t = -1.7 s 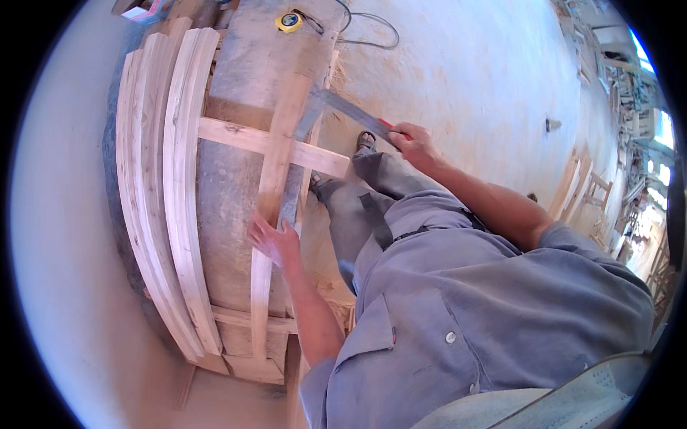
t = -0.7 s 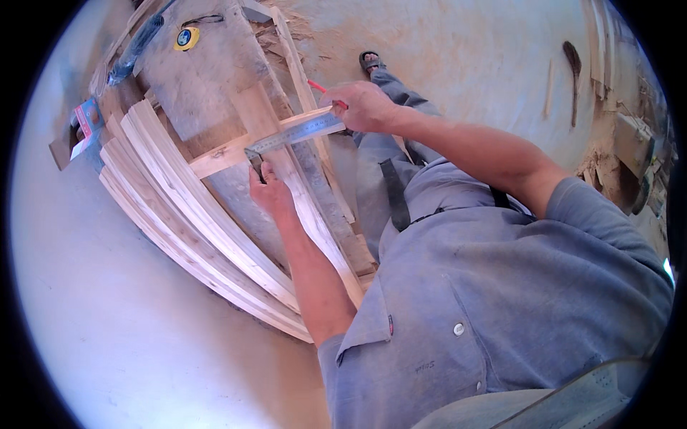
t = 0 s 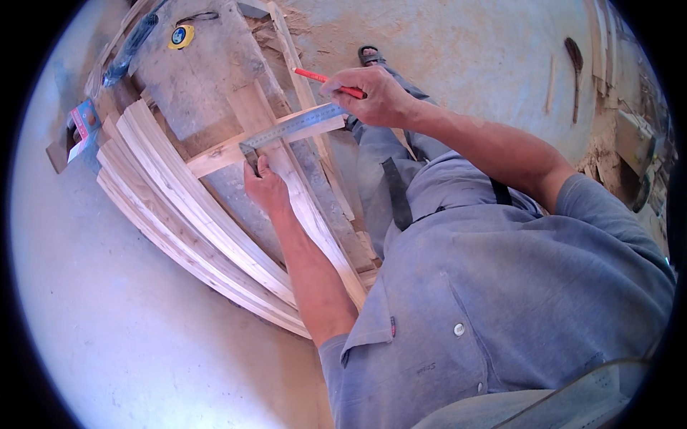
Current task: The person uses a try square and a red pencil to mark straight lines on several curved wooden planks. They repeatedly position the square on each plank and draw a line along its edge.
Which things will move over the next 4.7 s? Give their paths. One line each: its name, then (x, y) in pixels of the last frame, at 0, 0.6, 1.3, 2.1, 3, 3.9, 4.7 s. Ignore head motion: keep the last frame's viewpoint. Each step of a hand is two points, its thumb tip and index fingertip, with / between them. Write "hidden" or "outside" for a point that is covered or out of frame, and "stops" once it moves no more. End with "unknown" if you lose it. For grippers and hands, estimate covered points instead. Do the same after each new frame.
metal try square: (288, 128) (285, 130) (270, 135) (287, 130) (276, 114) (272, 114) (287, 123)
red pencil: (328, 83) (329, 97) (281, 115) (340, 98) (308, 88) (261, 96) (324, 71)
left hand: (262, 156)/(255, 155) (262, 157)/(253, 154) (262, 157)/(256, 154) (262, 159)/(255, 156) (255, 146)/(248, 141) (255, 143)/(250, 141) (271, 154)/(259, 152)
right hand: (337, 96)/(329, 92) (332, 111)/(333, 107) (290, 119)/(278, 117) (344, 107)/(336, 102) (320, 94)/(306, 86) (272, 100)/(261, 98) (346, 93)/(341, 90)

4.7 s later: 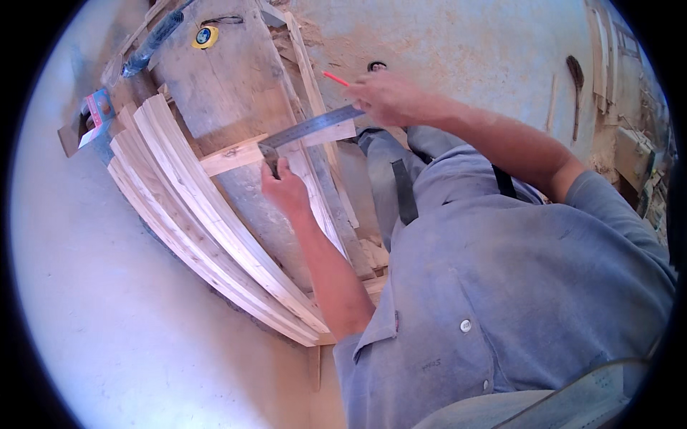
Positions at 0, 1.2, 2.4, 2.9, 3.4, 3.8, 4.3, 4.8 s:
metal try square: (302, 129) (309, 3) (338, 35) (409, 44) (421, 41) (367, 52) (365, 59) (429, 64)
red pencil: (340, 82) (371, 24) (395, 82) (441, 97) (451, 93) (409, 91) (404, 95) (454, 95)
curved wooden plank: (319, 204) (336, 250) (232, 199) stops
curved wooden plank: (208, 212) (208, 212) (208, 212) (208, 212) (217, 250) (216, 242) (226, 267) (291, 240)
left hand: (284, 158)/(272, 155) (339, 255)/(341, 244) (272, 250)/(260, 258) (258, 239)/(225, 242) (254, 238)/(221, 245) (255, 243)/(224, 240) (267, 268)/(231, 270) (323, 257)/(291, 256)
right hand: (360, 104)/(354, 100) (382, 10)/(389, 17) (413, 72)/(414, 81) (457, 94)/(456, 102) (465, 89)/(464, 95) (426, 93)/(428, 101) (422, 98)/(423, 103) (463, 96)/(464, 103)

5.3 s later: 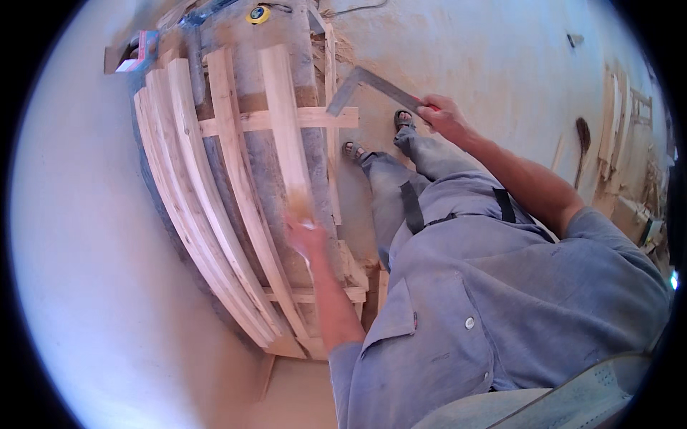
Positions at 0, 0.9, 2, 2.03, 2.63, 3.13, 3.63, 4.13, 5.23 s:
metal try square: (379, 84) (327, 144) (321, 148) (320, 148) (324, 147) (333, 134) (330, 127) (301, 131) (334, 141)
red pencil: (423, 103) (358, 114) (362, 129) (358, 129) (353, 117) (377, 116) (370, 115) (318, 113) (379, 122)
curved wooden plank: (298, 193) (322, 175) stops
left hand: (318, 223)/(284, 214) (299, 167)/(291, 170) (303, 171)/(294, 171) (303, 171)/(294, 171) (304, 168)/(293, 170) (300, 158)/(295, 171) (299, 155)/(293, 158) (300, 153)/(293, 156) (302, 167)/(294, 178)
right hand: (420, 111)/(418, 113) (372, 144)/(362, 134) (365, 136)/(359, 130) (362, 135)/(355, 129) (363, 124)/(364, 120) (374, 121)/(376, 119) (371, 119)/(369, 113) (325, 116)/(321, 116) (381, 132)/(378, 127)

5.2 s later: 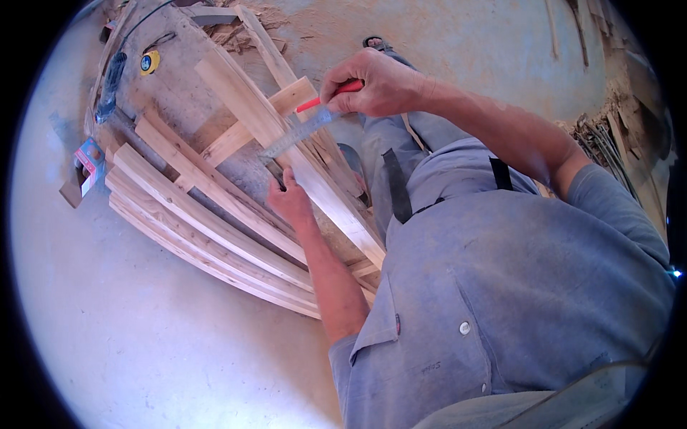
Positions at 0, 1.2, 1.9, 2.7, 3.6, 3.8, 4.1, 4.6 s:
metal try square: (298, 133) (297, 131) (292, 137) (295, 134) (305, 120) (280, 84) (257, 56) (260, 67)
red pencil: (327, 97) (289, 109) (274, 130) (265, 129) (395, 55) (399, 34) (406, 30) (400, 2)
left hand: (286, 168)/(286, 180) (290, 167)/(283, 173) (289, 167)/(280, 173) (289, 166)/(281, 174) (280, 160)/(277, 166) (253, 130)/(251, 138) (228, 105)/(229, 116) (230, 113)/(234, 126)
right hand: (336, 108)/(330, 102) (299, 114)/(285, 112) (285, 129)/(276, 130) (279, 127)/(281, 123) (404, 68)/(395, 64) (410, 48)/(402, 43) (416, 43)/(406, 39) (408, 11)/(399, 10)

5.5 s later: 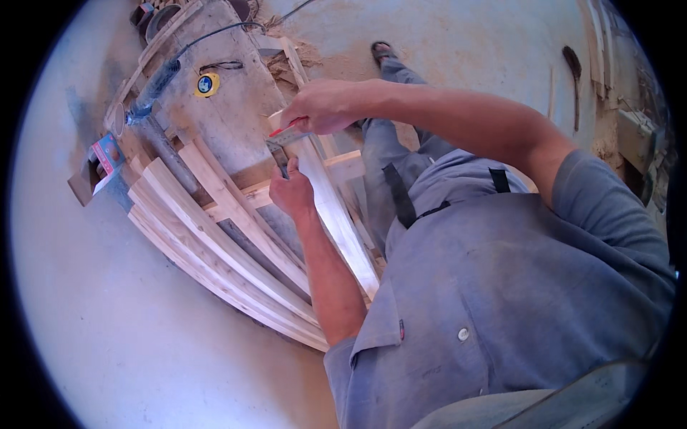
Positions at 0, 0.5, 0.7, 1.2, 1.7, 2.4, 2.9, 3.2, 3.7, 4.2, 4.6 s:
metal try square: (290, 134) (313, 128) (313, 125) (308, 114) (292, 122) (302, 116) (343, 153) (373, 152) (431, 159) (381, 213) (359, 237)
red pencil: (288, 127) (371, 99) (374, 102) (369, 87) (316, 97) (341, 78) (386, 136) (419, 140) (471, 172) (419, 212) (384, 224)
curved wooden plank: (327, 209) (327, 209) (327, 209) (327, 209) (327, 209) (327, 209) (327, 209) (337, 223) (331, 228) (347, 238) (349, 253)
left hand: (293, 158)/(286, 166) (291, 164)/(285, 170) (288, 159)/(285, 168) (285, 153)/(280, 161) (285, 152)/(279, 155) (284, 152)/(278, 156) (328, 189)/(322, 182) (351, 234)/(326, 241) (357, 258)/(332, 248) (359, 254)/(339, 254) (341, 256)/(325, 254)
right hand: (302, 128)/(290, 128) (386, 105)/(381, 105) (385, 114)/(373, 110) (369, 98)/(370, 95) (330, 100)/(319, 98) (358, 80)/(359, 82) (393, 146)/(392, 144) (421, 149)/(422, 148) (467, 173)/(469, 178) (420, 220)/(421, 215) (387, 235)/(387, 229)

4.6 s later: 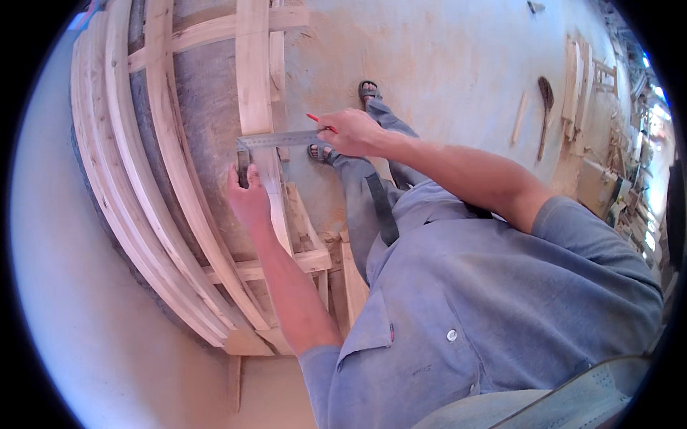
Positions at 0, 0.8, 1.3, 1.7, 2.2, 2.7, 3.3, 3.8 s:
metal try square: (283, 138) (288, 131) (287, 129) (270, 136) (287, 134) (288, 116) (287, 112) (280, 119)
red pencil: (322, 122) (350, 99) (338, 112) (277, 116) (341, 101) (347, 98) (344, 89) (323, 85)
left hand: (251, 166)/(231, 165) (247, 160)/(229, 163) (248, 161)/(238, 162) (246, 161)/(237, 164) (247, 163)/(238, 166) (243, 148)/(233, 155) (244, 145)/(237, 152) (241, 148)/(231, 152)
right hand: (324, 137)/(325, 134) (353, 114)/(348, 109) (340, 120)/(332, 115) (284, 122)/(273, 118) (342, 107)/(342, 107) (354, 110)/(346, 104) (347, 93)/(343, 95) (334, 93)/(320, 86)

